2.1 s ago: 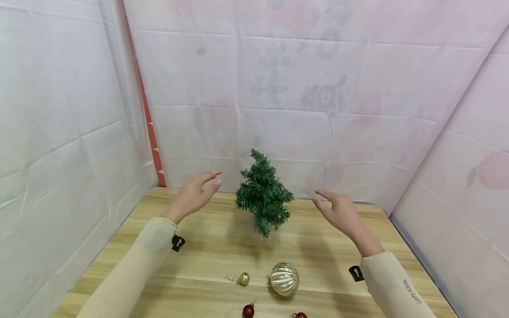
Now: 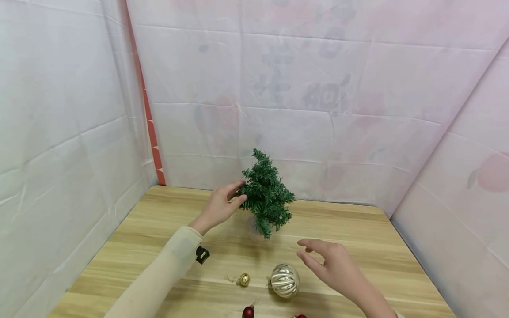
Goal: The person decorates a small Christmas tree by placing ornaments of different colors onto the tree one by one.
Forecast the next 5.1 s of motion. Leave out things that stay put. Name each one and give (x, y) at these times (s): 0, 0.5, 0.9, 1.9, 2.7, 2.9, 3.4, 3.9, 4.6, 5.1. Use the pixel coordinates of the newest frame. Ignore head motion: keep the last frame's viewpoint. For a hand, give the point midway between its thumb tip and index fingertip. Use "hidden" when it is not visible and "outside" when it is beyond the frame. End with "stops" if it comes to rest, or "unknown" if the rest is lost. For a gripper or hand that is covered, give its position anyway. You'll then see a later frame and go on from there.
small red ball ornament: (301, 316) (301, 316) (301, 316) (301, 316) (301, 316) (301, 316) (301, 317) outside (302, 304) (299, 289)
right hand: (303, 254) (309, 267) (308, 277) (309, 308) outside outside outside outside (305, 309) (304, 296)

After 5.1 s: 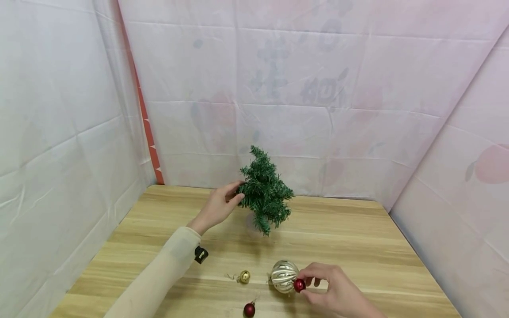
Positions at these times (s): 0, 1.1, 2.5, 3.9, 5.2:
small red ball ornament: (299, 285) (291, 254) (280, 230) (274, 220) (274, 229)
left hand: (248, 189) (246, 189) (244, 193) (266, 227) (267, 216)
right hand: (304, 292) (295, 261) (285, 236) (278, 225) (278, 234)

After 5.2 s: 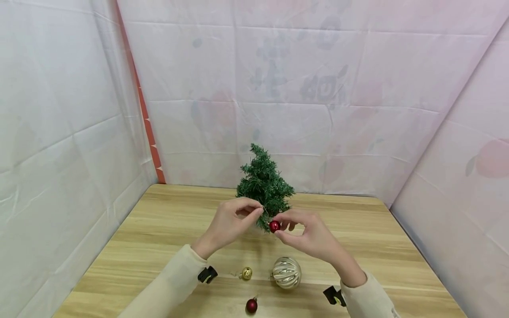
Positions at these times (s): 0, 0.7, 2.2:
small red ball ornament: (274, 226) (262, 226) (256, 210)
left hand: (267, 213) (273, 213) (264, 192)
right hand: (279, 231) (277, 229) (265, 193)

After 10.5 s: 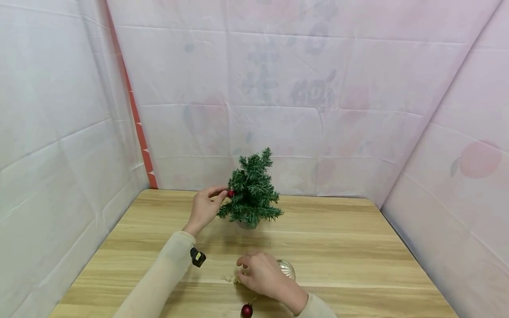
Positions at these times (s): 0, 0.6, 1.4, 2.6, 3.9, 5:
small gold ball ornament: (240, 276) (242, 276) (241, 263) (257, 224) (257, 221) (250, 223)
left hand: (231, 191) (231, 192) (226, 189) (245, 202) (253, 213) (258, 211)
right hand: (241, 274) (243, 282) (241, 269) (259, 226) (259, 224) (259, 221)

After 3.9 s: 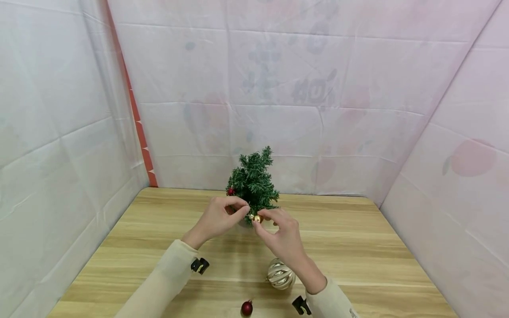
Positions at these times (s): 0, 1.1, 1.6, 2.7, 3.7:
small gold ball ornament: (257, 219) (251, 221) (253, 221) (260, 208) (259, 200)
left hand: (253, 211) (258, 209) (262, 211) (264, 198) (264, 188)
right hand: (260, 222) (260, 220) (261, 214) (264, 200) (267, 192)

